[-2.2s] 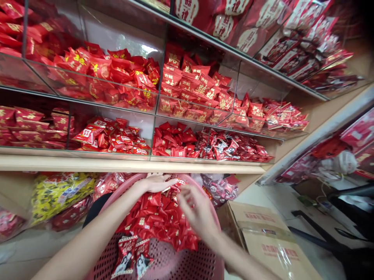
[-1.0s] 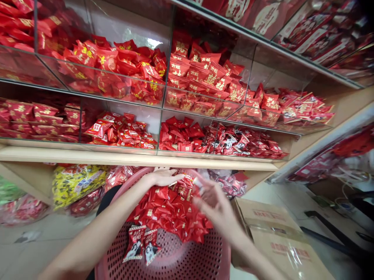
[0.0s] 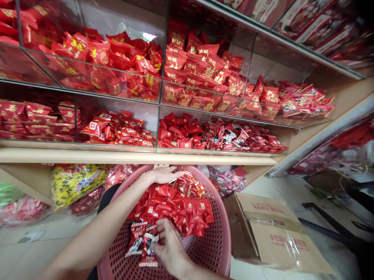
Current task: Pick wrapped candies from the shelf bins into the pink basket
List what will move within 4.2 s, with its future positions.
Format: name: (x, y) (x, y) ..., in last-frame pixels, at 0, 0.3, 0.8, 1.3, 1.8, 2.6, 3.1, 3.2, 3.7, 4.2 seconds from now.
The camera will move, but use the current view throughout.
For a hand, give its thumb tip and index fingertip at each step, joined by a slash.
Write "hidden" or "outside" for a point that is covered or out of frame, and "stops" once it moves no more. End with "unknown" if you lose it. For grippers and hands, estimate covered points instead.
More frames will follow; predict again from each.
pink perforated plastic basket: (165, 229) (167, 226) (167, 222) (168, 221) (165, 230) (166, 230) (165, 229) (165, 229) (165, 227) (167, 222)
red candy packet with black-and-white picture: (150, 247) (145, 256) stops
red candy packet with black-and-white picture: hidden hidden (234, 138) (230, 138) (235, 154) (160, 235) (149, 234) (149, 234) (154, 233) (154, 233)
right hand: (157, 249)/(155, 227) (167, 240)/(162, 227) (229, 143)/(234, 138) (224, 143)/(230, 142) (229, 158)/(232, 155) (160, 241)/(161, 230) (153, 234)/(157, 231) (153, 236)/(159, 231) (164, 231)/(166, 226) (220, 145)/(224, 150)

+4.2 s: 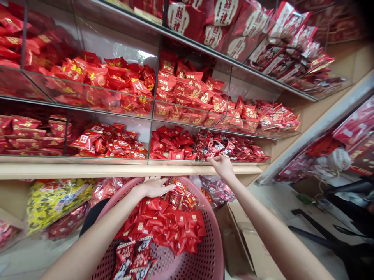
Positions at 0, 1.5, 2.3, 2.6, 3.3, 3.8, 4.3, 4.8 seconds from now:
pink perforated plastic basket: (158, 240) (156, 247) (157, 241) (158, 238) (158, 236) (158, 238) (154, 248) (156, 242)
red candy packet with black-and-white picture: (212, 154) (136, 253) (118, 258) stops
red candy packet with black-and-white picture: hidden hidden hidden hidden (211, 151) (223, 155) (156, 250) (134, 255)
right hand: (210, 157)/(214, 161) (150, 267)/(139, 266) (180, 209)/(171, 204) (213, 152)/(213, 157) (207, 151)/(211, 156) (227, 156)/(226, 159) (164, 232)/(165, 240) (138, 243)/(138, 246)

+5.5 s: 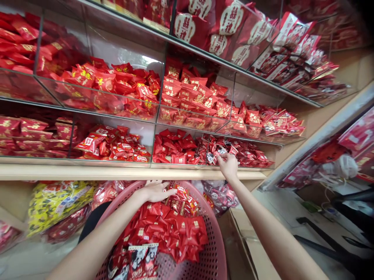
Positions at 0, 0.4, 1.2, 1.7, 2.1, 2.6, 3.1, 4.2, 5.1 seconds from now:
pink perforated plastic basket: (160, 243) (160, 242) (156, 254) (156, 256) (157, 250) (159, 247) (159, 244) (157, 252) (156, 252)
red candy packet with black-and-white picture: (221, 153) (221, 153) (209, 179) outside outside hidden hidden hidden hidden
red candy packet with black-and-white picture: hidden hidden hidden hidden hidden hidden (218, 158) (146, 242) (133, 247)
right hand: (217, 155)/(218, 158) (216, 155)/(216, 160) (220, 176)/(219, 179) outside outside (213, 176)/(208, 174) (219, 166)/(217, 166) (155, 236)/(161, 242) (145, 240)/(149, 240)

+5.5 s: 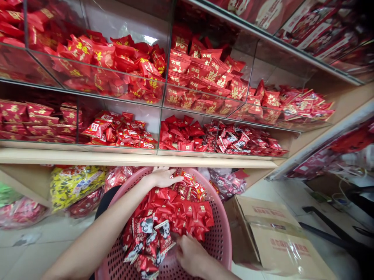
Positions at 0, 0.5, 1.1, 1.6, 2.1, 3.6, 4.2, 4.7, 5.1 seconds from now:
pink perforated plastic basket: (165, 232) (164, 232) (162, 231) (163, 233) (163, 231) (166, 223) (164, 235) (164, 233) (165, 227)
red candy packet with black-and-white picture: hidden hidden hidden hidden hidden (234, 138) (179, 221) (136, 262) (135, 253)
right hand: (182, 253)/(178, 252) (168, 253)/(164, 246) (167, 256)/(165, 250) (171, 256)/(170, 253) (170, 256)/(169, 252) (231, 139)/(230, 144) (189, 220)/(193, 227) (140, 271)/(145, 274) (194, 186)/(197, 201)

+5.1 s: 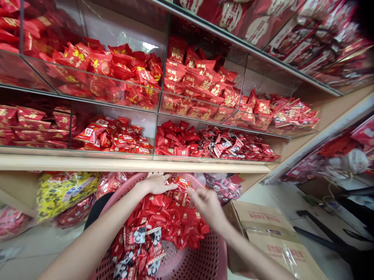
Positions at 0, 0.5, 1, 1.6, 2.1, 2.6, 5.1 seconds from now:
pink perforated plastic basket: (160, 236) (161, 232) (161, 234) (159, 243) (159, 243) (158, 243) (183, 227)
red candy packet with black-and-white picture: hidden (214, 143) (219, 143) (159, 251) (148, 262) (149, 274) hidden
left hand: (179, 185)/(171, 175) (178, 185)/(170, 175) (179, 186)/(171, 175) (179, 187)/(171, 175) (179, 187)/(171, 176) (179, 188)/(171, 177) (166, 179)/(165, 177)
right hand: (189, 192)/(193, 208) (210, 140)/(211, 142) (219, 141)/(218, 143) (169, 230)/(168, 239) (156, 247)/(155, 252) (161, 254)/(158, 252) (246, 254)/(248, 237)

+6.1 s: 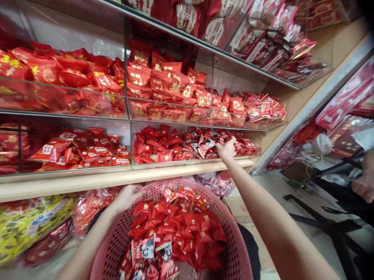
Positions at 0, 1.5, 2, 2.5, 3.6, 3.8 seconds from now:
pink perforated plastic basket: (172, 245) (169, 251) (168, 249) (170, 244) (175, 257) (175, 257)
red candy packet with black-and-white picture: hidden hidden hidden hidden (211, 157) (165, 206)

